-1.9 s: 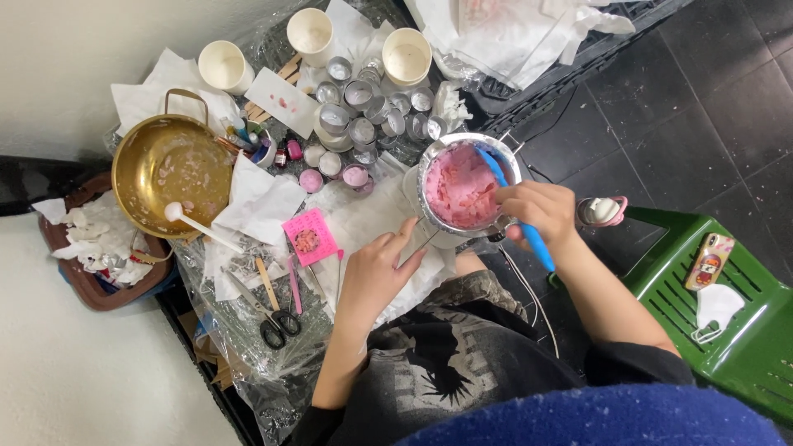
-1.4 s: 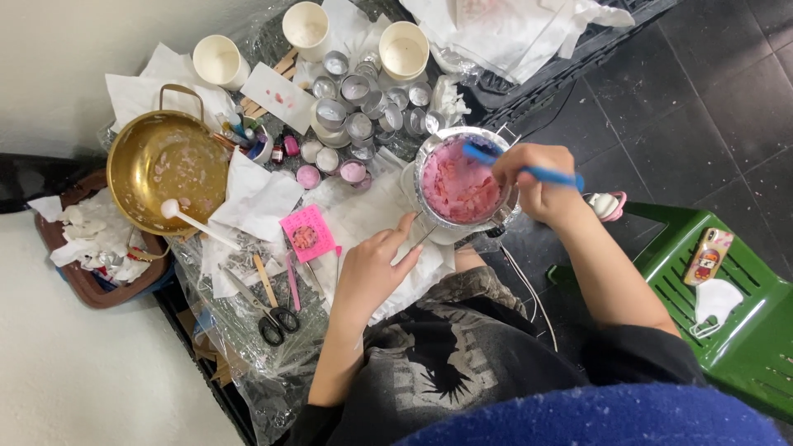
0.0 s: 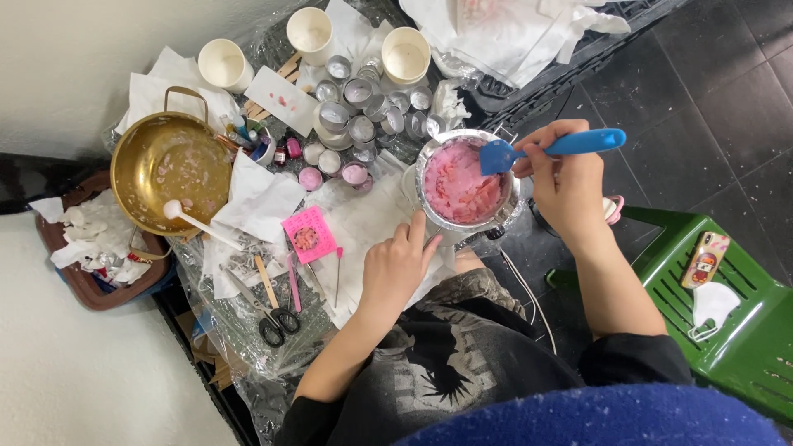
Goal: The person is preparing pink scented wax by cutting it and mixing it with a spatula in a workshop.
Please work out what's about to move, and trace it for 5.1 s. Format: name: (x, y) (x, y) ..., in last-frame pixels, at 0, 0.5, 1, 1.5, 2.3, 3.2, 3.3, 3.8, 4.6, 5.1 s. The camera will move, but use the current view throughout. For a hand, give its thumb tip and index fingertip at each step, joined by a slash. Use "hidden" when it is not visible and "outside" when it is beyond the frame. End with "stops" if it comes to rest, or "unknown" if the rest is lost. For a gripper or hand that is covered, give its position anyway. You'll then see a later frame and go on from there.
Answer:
blue silicone spatula: (551, 146) (514, 119) (543, 143) (516, 126) (543, 140) (548, 183) (551, 179) (592, 158) (570, 170) (570, 168)
left hand: (439, 238)/(414, 212) (435, 238)/(413, 210) (439, 239)/(417, 214) (437, 243)/(419, 211) (434, 237)/(415, 205) (462, 226)/(452, 180) (458, 227)/(447, 186) (442, 235)/(401, 183) (424, 241)/(402, 210) (406, 221)/(383, 182)
right hand: (531, 147)/(546, 139) (499, 128)/(501, 120) (518, 150)/(535, 132) (502, 130)/(511, 117) (515, 149)/(523, 140) (521, 183)/(526, 178) (526, 181)/(530, 178) (570, 150)/(577, 150) (531, 166)/(549, 159) (537, 163)/(551, 156)

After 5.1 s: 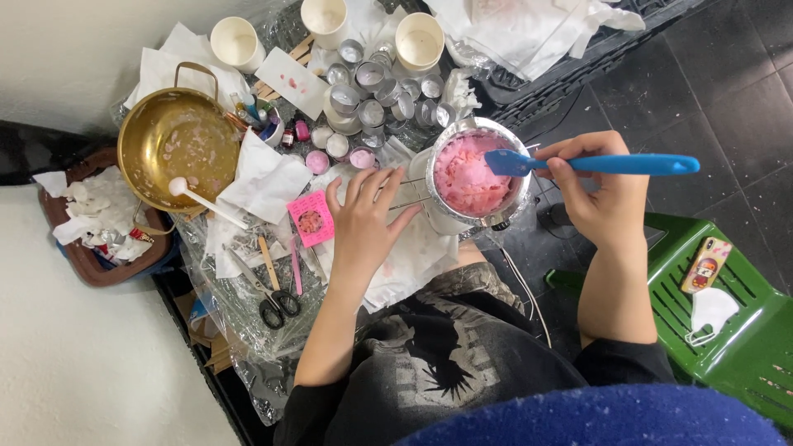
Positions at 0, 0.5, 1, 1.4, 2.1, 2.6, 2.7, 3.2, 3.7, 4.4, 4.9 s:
blue silicone spatula: (590, 164) (549, 177) (310, 271) (317, 249) (310, 256) (305, 258) (300, 253) stops
thin metal spatula: (318, 261) hidden hidden hidden hidden hidden hidden (376, 220) (445, 195) stops
left hand: (418, 210)/(398, 170) (339, 244)/(319, 231) (289, 283)/(283, 279) (311, 275)/(300, 272) (287, 283)/(283, 288) (267, 286)/(262, 294) (270, 283)/(264, 288) (363, 245)/(361, 243) (431, 215)/(429, 208) stops
right hand: (556, 157)/(572, 150) (533, 164)/(538, 160) (321, 285)/(300, 284) (320, 266)/(303, 261) (331, 273)/(306, 263) (324, 273)/(297, 267) (317, 276)/(296, 266) (395, 213)/(389, 178) (470, 182)/(467, 172) (478, 186)/(466, 176) (488, 172)/(485, 162)

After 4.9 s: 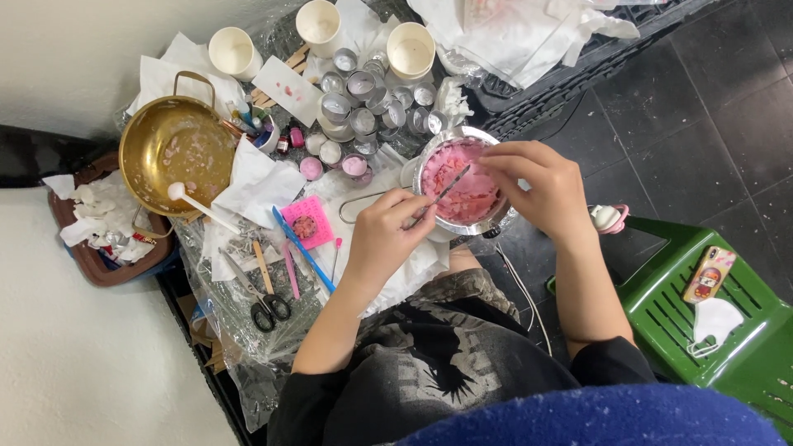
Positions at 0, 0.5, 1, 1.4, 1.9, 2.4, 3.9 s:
thin metal spatula: (444, 193) (446, 194) (541, 155) (529, 124) (485, 105) (465, 109) (447, 117)
left hand: (434, 211)/(432, 200) (438, 209)/(434, 204) (437, 225)/(406, 179) (427, 218)/(404, 196) (426, 216)/(399, 208) stops
right hand: (489, 169)/(486, 159) (479, 182)/(489, 167) (518, 153)/(503, 140) (506, 135)/(525, 127) (475, 121)/(489, 112) (462, 123)/(474, 112) (443, 133)/(458, 120)

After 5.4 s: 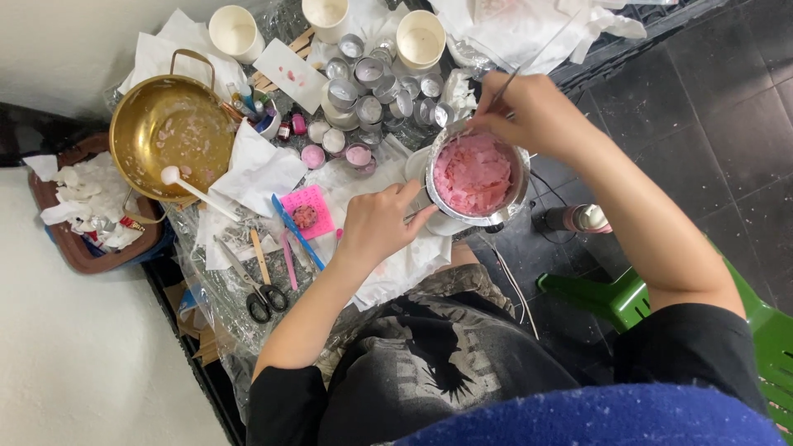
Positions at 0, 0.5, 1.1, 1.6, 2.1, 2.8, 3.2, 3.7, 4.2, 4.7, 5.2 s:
thin metal spatula: (506, 84) (472, 109) (442, 119) (432, 132) (438, 129) (431, 125) (419, 143) (472, 143) (527, 136) (522, 152) (535, 142)
left hand: (434, 210)/(409, 199) (434, 211)/(409, 199) (433, 212)/(407, 200) (432, 209)/(407, 199) (432, 211)/(412, 193) (436, 215)/(412, 197) (436, 213)/(412, 194) (436, 212)/(410, 194) (447, 203)/(422, 168) (474, 185)/(471, 180) (479, 186)/(467, 173)
right hand: (477, 124)/(486, 111) (455, 130)/(469, 117) (436, 141)/(442, 131) (429, 154)/(433, 142) (444, 155)/(448, 147) (431, 150)/(437, 135) (424, 167)/(418, 143) (456, 162)/(459, 155) (496, 150)/(507, 149) (490, 169)/(502, 170) (504, 150)/(516, 149)

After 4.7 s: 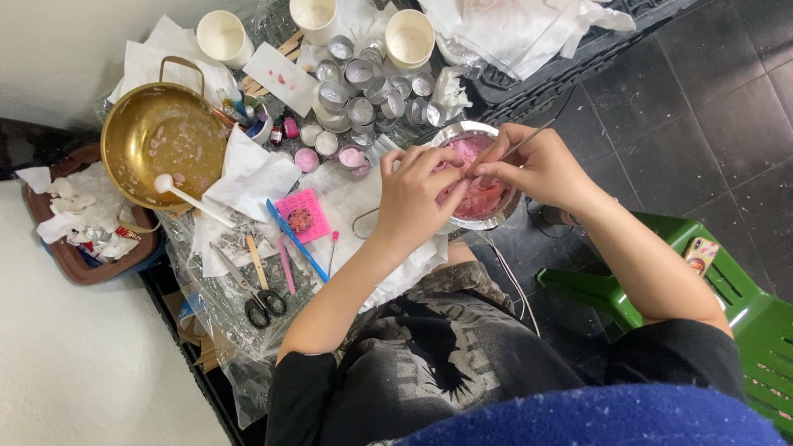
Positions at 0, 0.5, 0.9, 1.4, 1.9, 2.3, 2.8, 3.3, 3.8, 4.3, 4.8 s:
thin metal spatula: (512, 150) (525, 139) (531, 132) (541, 134) (497, 110) (524, 124) (497, 114) (441, 121) (508, 122) (463, 120) (429, 134)
left hand: (465, 184)/(462, 179) (470, 185)/(457, 172) (469, 183)/(465, 179) (436, 215)/(409, 167) (428, 215)/(417, 192) (438, 219)/(421, 198) (436, 226)/(422, 199) (431, 228)/(421, 195) (433, 231)/(422, 198) (431, 239)/(423, 200) (425, 237)/(418, 201)
right hand: (481, 167)/(492, 168) (494, 148)/(506, 146) (500, 139)/(513, 138) (516, 146)/(520, 140) (484, 135)/(494, 120) (503, 141)/(518, 132) (482, 126)/(495, 121) (446, 131)/(449, 125) (485, 134)/(500, 128) (456, 129)/(469, 124) (434, 141)/(436, 136)

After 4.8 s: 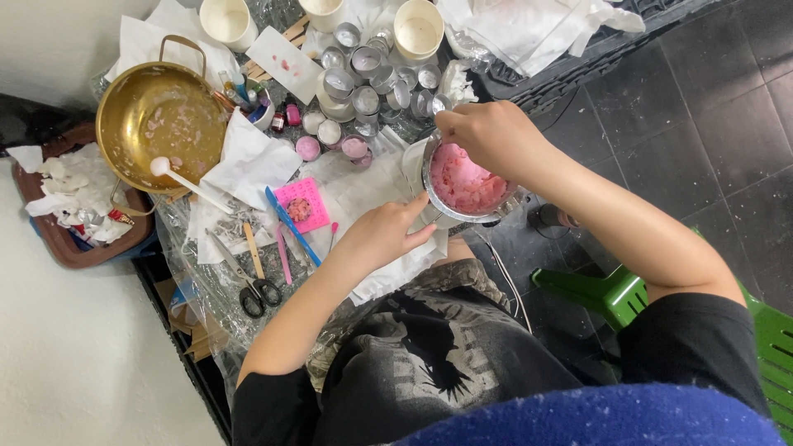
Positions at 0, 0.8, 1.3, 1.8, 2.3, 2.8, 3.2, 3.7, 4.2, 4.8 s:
steel melting pot of pink wax: (472, 171) (481, 176) (486, 178) (486, 178) (486, 178) (486, 178) (482, 181) (482, 185) (485, 184) (482, 175)
thin metal spatula: (442, 126) (529, 129) (536, 150) (567, 149) (560, 140) (559, 134) (550, 115) (523, 104) (549, 113) (557, 122)
left hand: (433, 231)/(427, 194) (442, 232)/(417, 187) (486, 174)/(484, 150) (472, 184)/(470, 180) (462, 185)/(463, 179) (453, 206)/(448, 174) (441, 232)/(423, 202) (439, 233)/(424, 205) (437, 226)/(425, 200) (424, 203)/(423, 171)
right hand: (448, 134)/(450, 129) (499, 147)/(509, 135) (509, 162)/(519, 154) (534, 161)/(548, 155) (534, 148)/(545, 136) (527, 145)/(541, 137) (528, 124)/(541, 125) (507, 113)/(519, 115) (527, 126)/(533, 125) (542, 127)/(552, 126)

